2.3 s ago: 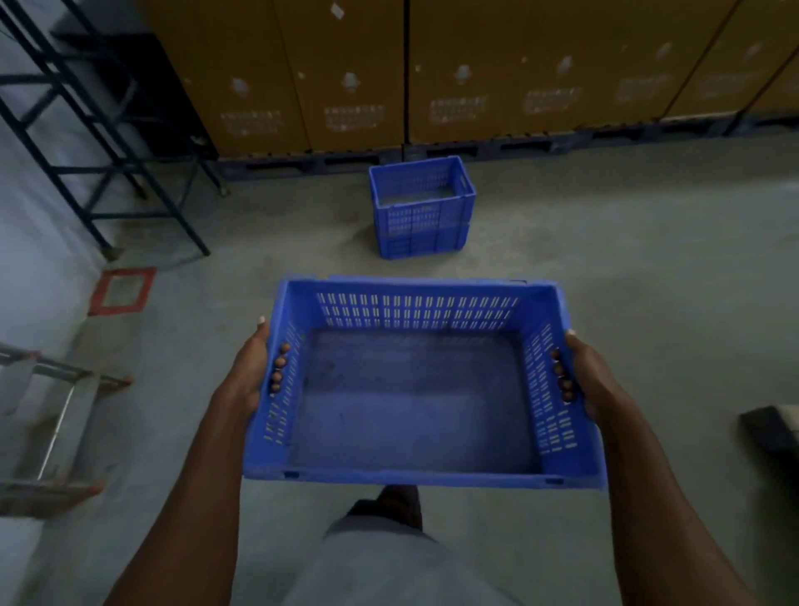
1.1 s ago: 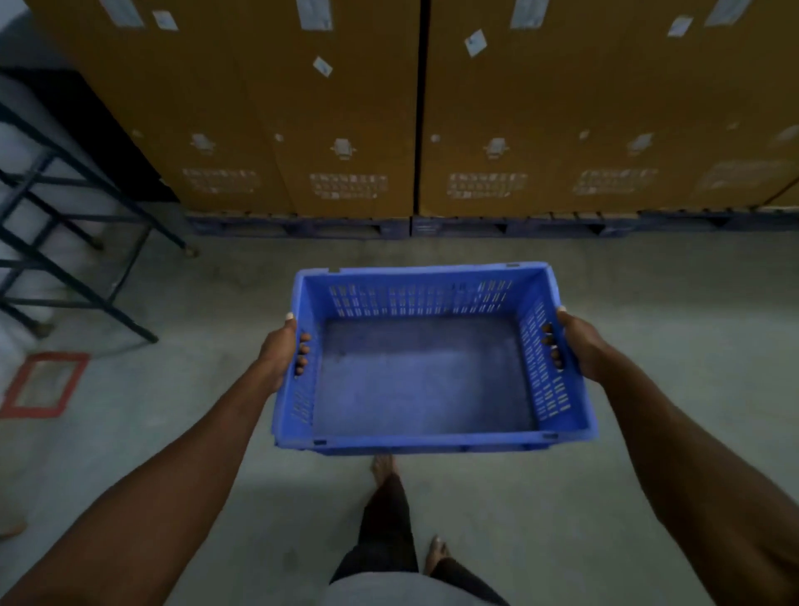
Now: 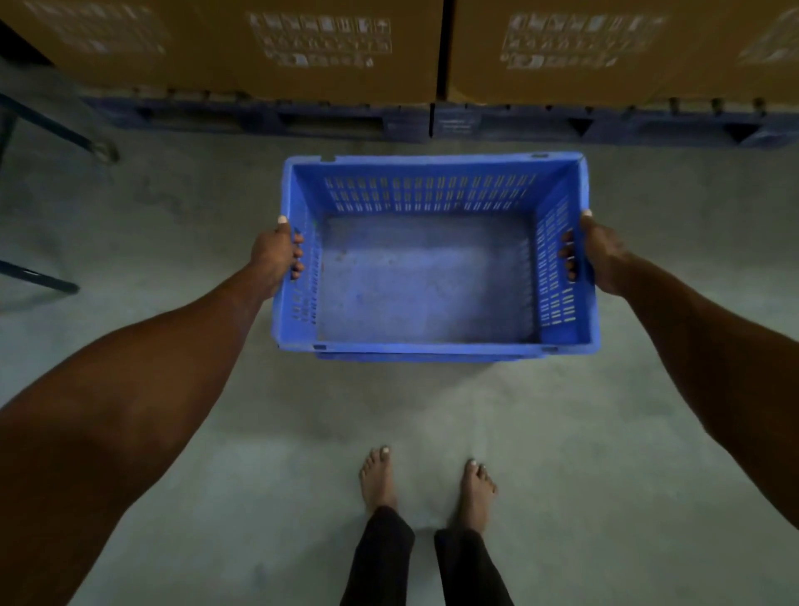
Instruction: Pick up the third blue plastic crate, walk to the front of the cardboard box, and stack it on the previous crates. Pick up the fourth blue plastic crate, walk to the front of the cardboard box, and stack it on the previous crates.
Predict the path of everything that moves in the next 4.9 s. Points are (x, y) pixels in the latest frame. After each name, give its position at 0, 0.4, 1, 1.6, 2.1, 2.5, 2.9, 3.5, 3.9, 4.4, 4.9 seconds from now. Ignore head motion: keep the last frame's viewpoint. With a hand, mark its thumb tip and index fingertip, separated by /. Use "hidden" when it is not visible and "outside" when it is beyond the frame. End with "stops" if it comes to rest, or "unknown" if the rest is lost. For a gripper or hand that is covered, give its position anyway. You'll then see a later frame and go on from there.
blue plastic crate with solid bottom: (436, 256) (436, 265) (439, 275) (438, 274) (438, 287) (438, 287) (438, 287) (438, 287) hidden hidden hidden
left hand: (282, 216)/(302, 242) (284, 224)/(303, 251) (287, 232)/(306, 260) (282, 232)/(301, 258) (246, 297)/(221, 246) outside unknown
right hand: (586, 209)/(567, 240) (585, 216)/(564, 248) (586, 226)/(570, 258) (587, 228)/(573, 259) (609, 253)/(642, 215) outside unknown

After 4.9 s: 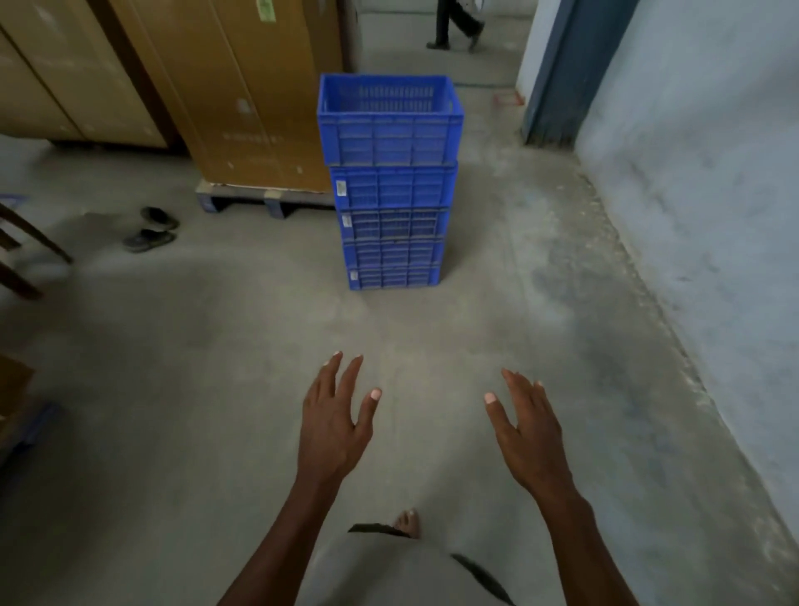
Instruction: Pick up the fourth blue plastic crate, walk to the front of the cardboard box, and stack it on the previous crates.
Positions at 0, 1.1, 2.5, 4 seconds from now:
blue plastic crate with lattice bottom: (390, 120) (390, 120) (391, 118) (455, 171)
left hand: (373, 389)/(359, 358) (345, 106)/(335, 102) (320, 80)/(329, 99) (458, 80)/(445, 95)
right hand: (494, 397)/(507, 369) (404, 106)/(414, 114) (452, 83)/(446, 97) (507, 194)/(483, 200)

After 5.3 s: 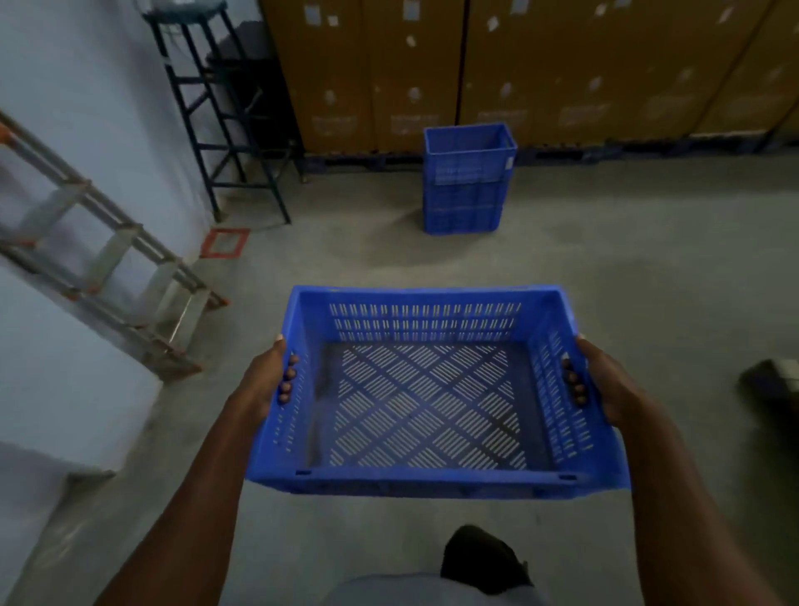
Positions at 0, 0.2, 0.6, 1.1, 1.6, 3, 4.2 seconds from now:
blue plastic crate with lattice bottom: (433, 392) (453, 328) (475, 222) (471, 146) (494, 103) (469, 98) (470, 102)
left hand: (282, 333)/(295, 361) (326, 272)/(335, 295) (366, 190)/(377, 210) (389, 121)/(397, 138) (422, 86)/(428, 99) (421, 92)/(427, 99) (422, 98)/(428, 103)
right hand: (574, 335)/(566, 366) (581, 293)/(573, 321) (578, 194)/(570, 216) (552, 130)/(545, 147) (557, 91)/(551, 104) (511, 91)/(509, 98) (512, 95)/(509, 101)

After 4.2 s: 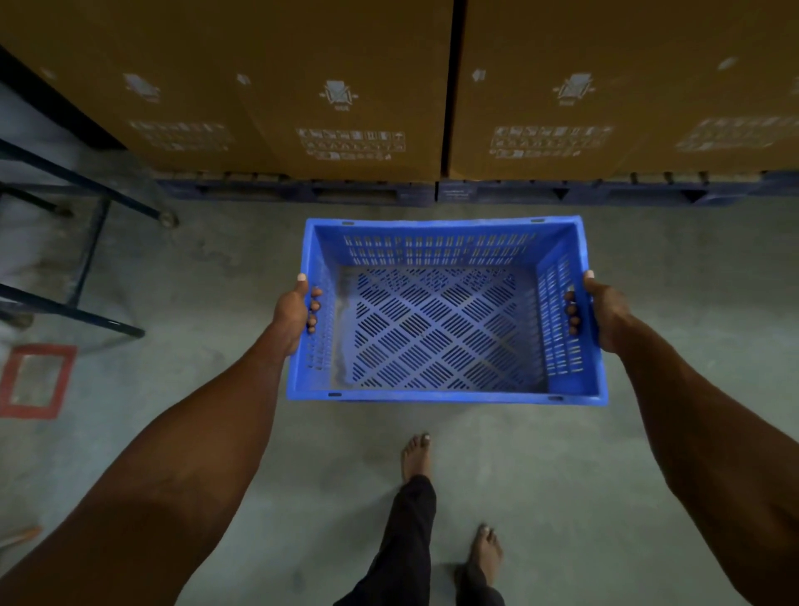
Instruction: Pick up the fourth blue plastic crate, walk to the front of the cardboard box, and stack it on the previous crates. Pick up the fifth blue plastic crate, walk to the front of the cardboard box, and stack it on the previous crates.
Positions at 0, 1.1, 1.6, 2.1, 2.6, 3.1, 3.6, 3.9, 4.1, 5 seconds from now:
left hand: (301, 273)/(319, 298) (309, 528)/(266, 487) outside unknown
right hand: (587, 273)/(571, 301) (475, 459)/(498, 387) outside unknown

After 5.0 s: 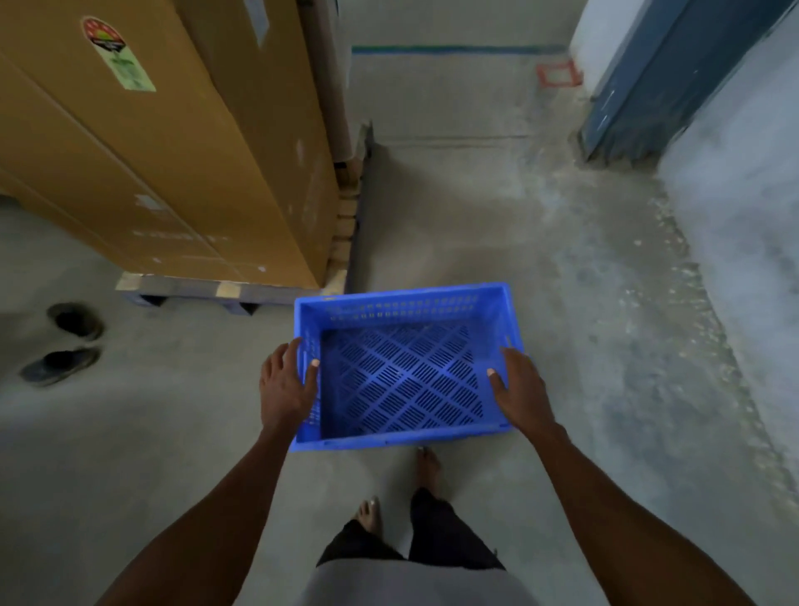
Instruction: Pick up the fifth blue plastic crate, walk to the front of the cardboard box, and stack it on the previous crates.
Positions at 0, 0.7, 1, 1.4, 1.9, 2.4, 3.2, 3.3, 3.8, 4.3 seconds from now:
blue plastic crate with lattice bottom and white sticker: (406, 366) (411, 369) (413, 369) (424, 359) (471, 381) (591, 591) outside outside hidden hidden
left hand: (311, 361)/(295, 347) (294, 340)/(311, 363) (294, 337)/(310, 363) (291, 313)/(301, 342) (355, 267)/(351, 303) (576, 376)/(543, 405) unknown
right hand: (492, 372)/(506, 358) (512, 317)/(504, 344) (515, 311)/(508, 346) (551, 301)/(544, 337) (666, 391)/(635, 426) outside unknown

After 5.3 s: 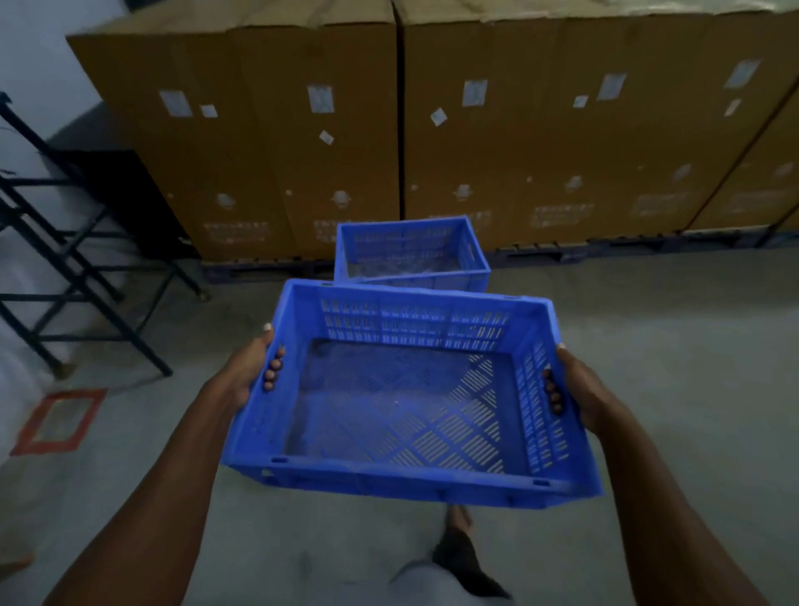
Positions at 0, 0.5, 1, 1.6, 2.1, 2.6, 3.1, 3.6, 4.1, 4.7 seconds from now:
blue plastic crate with lattice bottom and white sticker: (415, 394) (435, 252) (419, 208) (412, 205) (412, 214) stops
left hand: (270, 322)/(282, 353) (319, 212)/(330, 233) (328, 175)/(337, 192) (329, 182)/(338, 196) (329, 191)/(338, 206) (331, 188)/(340, 203) (336, 193)/(345, 208) (335, 193)/(345, 208) (342, 185)/(330, 201) (375, 192)/(357, 192)
right hand: (556, 343)/(547, 376) (532, 201)/(528, 229) (499, 169)/(495, 191) (484, 172)/(480, 190) (481, 180)/(479, 197) (482, 178)/(479, 197) (486, 178)/(483, 196) (485, 178)/(482, 196) (481, 182)/(495, 194) (442, 174)/(450, 173)

